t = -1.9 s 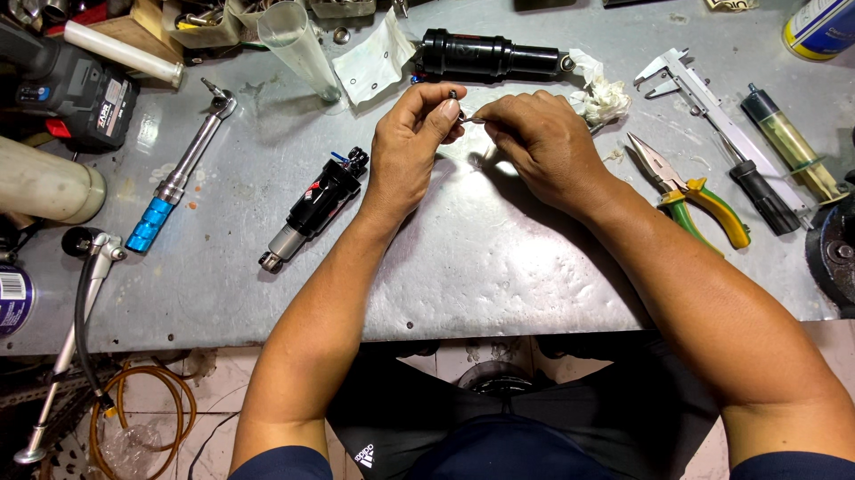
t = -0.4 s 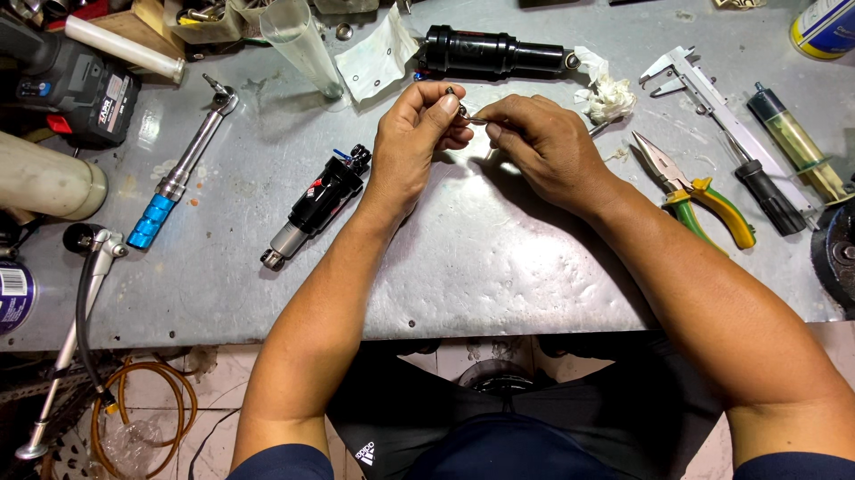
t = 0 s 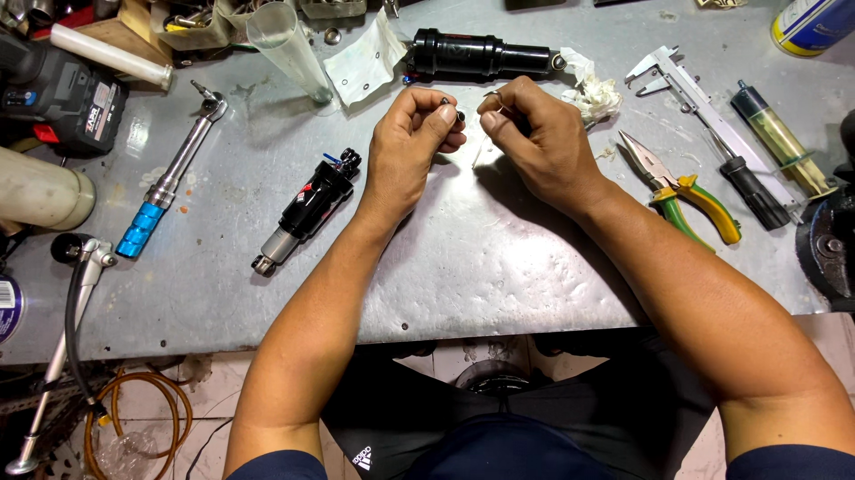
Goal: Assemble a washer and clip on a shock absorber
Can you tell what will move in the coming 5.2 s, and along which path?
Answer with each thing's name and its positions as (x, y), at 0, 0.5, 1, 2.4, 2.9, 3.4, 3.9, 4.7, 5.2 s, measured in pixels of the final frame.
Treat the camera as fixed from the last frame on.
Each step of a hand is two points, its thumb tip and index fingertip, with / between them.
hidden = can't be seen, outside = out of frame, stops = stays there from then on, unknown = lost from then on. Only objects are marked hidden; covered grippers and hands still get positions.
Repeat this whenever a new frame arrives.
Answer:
small dark metal valve shaft: (453, 111) (462, 121) (465, 120) (472, 120) (471, 124) (474, 130) (471, 122) (474, 121) (484, 129)
green-handled hook pick: (505, 111) (506, 120) (507, 118) (512, 121) (558, 170) (597, 212) (625, 246) stops
black-handled knife: (739, 173) (739, 173) (739, 173) (739, 173) (739, 173) (739, 173) (746, 153) (578, 95) (578, 95)
left hand: (451, 108)/(453, 107) (467, 127)/(461, 121) (466, 126)/(460, 114) (462, 124)/(467, 113) (462, 126)/(468, 111) (464, 128)/(472, 117) (461, 127)/(473, 118) (463, 125)/(465, 118) (476, 137)/(474, 126)
right hand: (487, 116)/(484, 117) (481, 127)/(484, 123) (483, 123)/(482, 119) (486, 119)/(485, 113) (620, 133)/(617, 125) (579, 205)/(583, 187) (733, 165)/(762, 147) (500, 124)/(493, 112) (485, 137)/(482, 119)

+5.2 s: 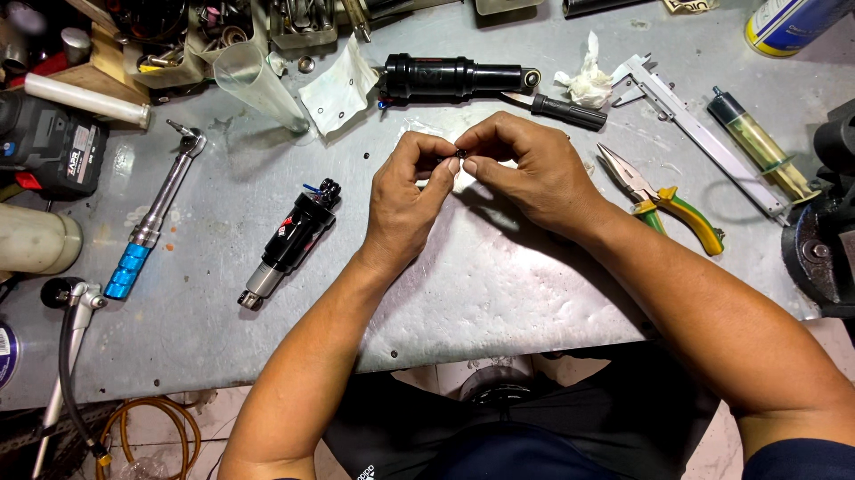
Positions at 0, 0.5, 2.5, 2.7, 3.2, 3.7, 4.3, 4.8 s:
small dark metal valve shaft: (461, 153) (464, 157) (432, 210) (407, 193) (427, 228) (432, 250) (438, 252) (437, 245)
green-handled straight pick: hidden hidden hidden outside (551, 223) (514, 271) (498, 281) (489, 295)
left hand: (454, 161)/(452, 150) (459, 161)/(459, 151) (424, 212)/(413, 217) (391, 192)/(397, 197) (419, 230)/(412, 226) (428, 252)/(419, 245) (434, 257)/(425, 249) (430, 248)/(423, 244)

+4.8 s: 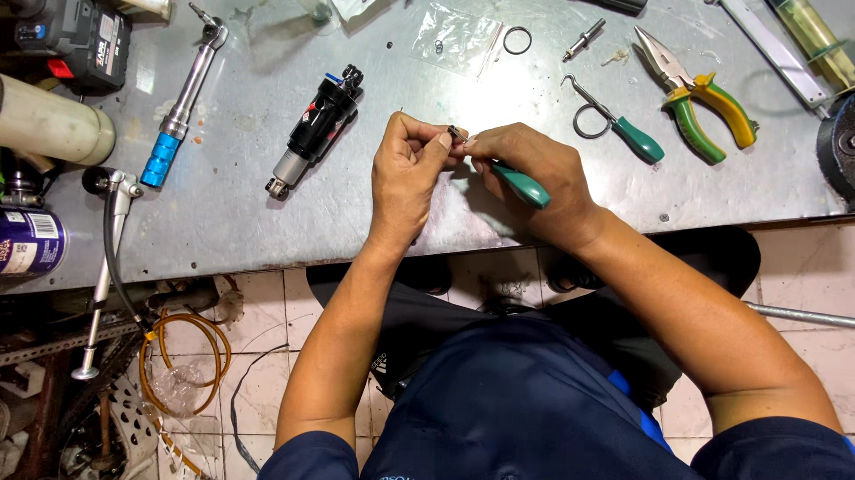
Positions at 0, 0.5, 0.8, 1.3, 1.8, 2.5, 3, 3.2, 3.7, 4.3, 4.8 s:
green-handled straight pick: (502, 169) (502, 166) (501, 170) (497, 169) (493, 171) (488, 171) (474, 189) (481, 175) (497, 173) (615, 41) (620, 55)
left hand: (445, 135)/(439, 132) (448, 137)/(444, 117) (448, 134)/(450, 120) (449, 136)/(449, 120) (448, 136)/(446, 113) (446, 142)/(447, 118) (445, 140)/(445, 116) (444, 140)/(444, 116) (443, 137)/(439, 113) stops
right hand: (474, 157)/(463, 152) (479, 157)/(472, 151) (475, 157)/(468, 153) (477, 159)/(470, 154) (477, 157)/(471, 156) (473, 157)/(467, 155) (466, 171)/(460, 164) (472, 161)/(464, 156) (482, 155)/(476, 152) (613, 44)/(638, 30) (620, 97)/(629, 106)

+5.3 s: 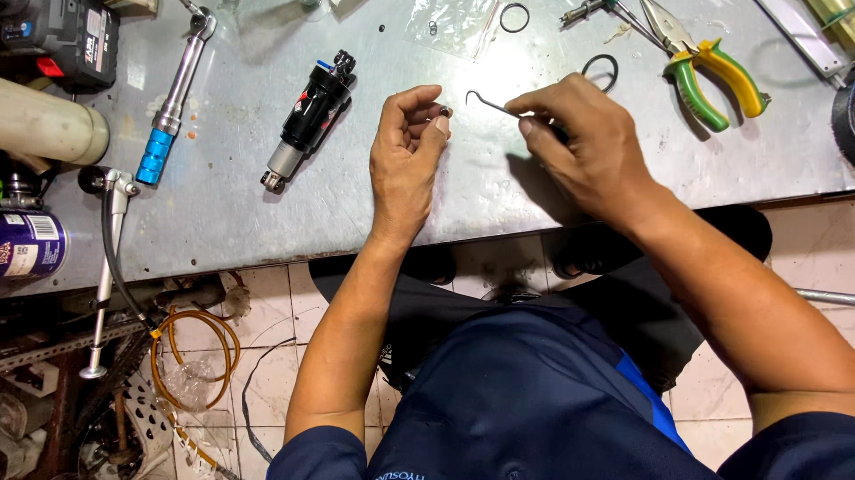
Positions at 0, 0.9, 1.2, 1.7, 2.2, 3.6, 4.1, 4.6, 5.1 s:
green-handled hook pick: (532, 120) (507, 128) (506, 128) (504, 129) (506, 130) (515, 129) stops
right hand: (527, 120)/(514, 104) (514, 139)/(489, 121) (517, 145)/(491, 122) (512, 140)/(490, 123) (511, 135)/(493, 120) (514, 129)/(497, 116) (518, 138)/(492, 120) (512, 134)/(491, 123) (511, 133)/(492, 123)

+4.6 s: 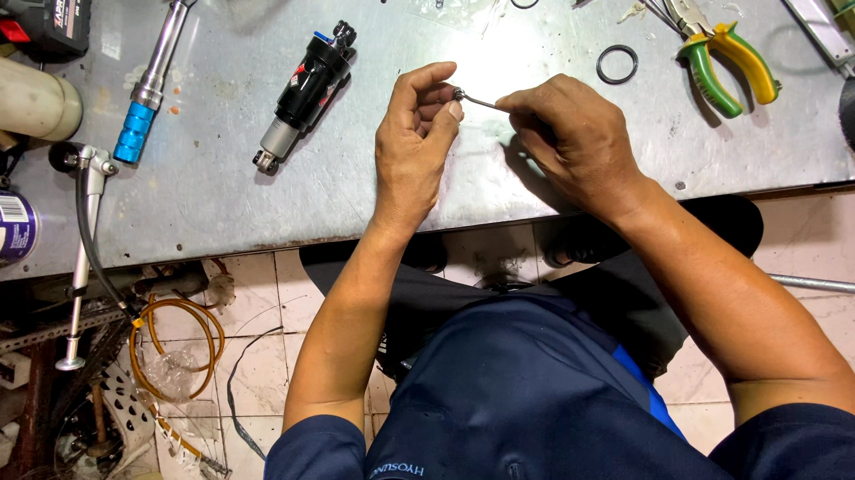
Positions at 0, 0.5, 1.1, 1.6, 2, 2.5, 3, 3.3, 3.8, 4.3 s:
small dark metal valve shaft: (458, 93) (456, 93) (450, 82) outside outside outside (457, 6) (453, 2) (459, 21) (454, 8)
green-handled hook pick: (524, 113) (524, 114) (537, 86) (569, 3) outside stops
left hand: (455, 109)/(451, 69) (455, 109)/(451, 69) (449, 92)/(446, 54) outside (445, 4)/outside (446, 10)/outside (452, 18)/outside (451, 14)/outside (453, 15)/(450, 4) (458, 16)/(450, 1)
right hand: (522, 115)/(501, 103) (521, 114)/(502, 103) (532, 84)/(520, 71) outside outside outside (462, 1)/outside outside stops

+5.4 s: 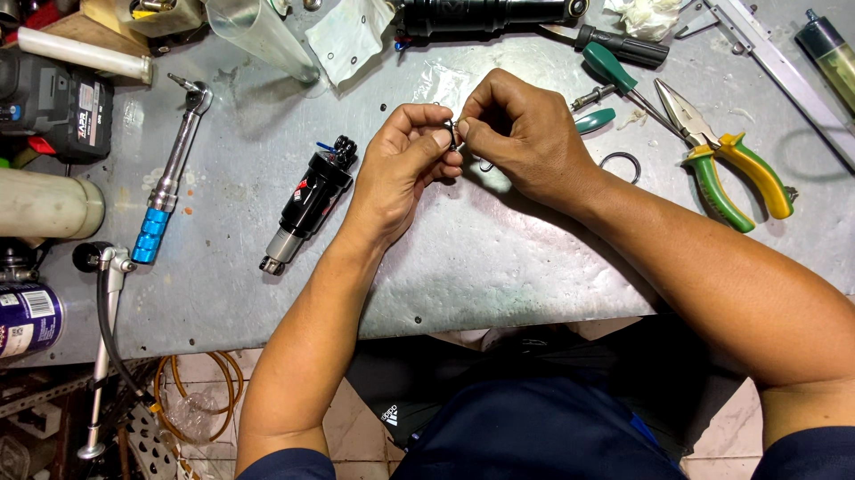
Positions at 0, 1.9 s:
right hand: (461, 125)/(469, 127) (635, 14)/(641, 6)

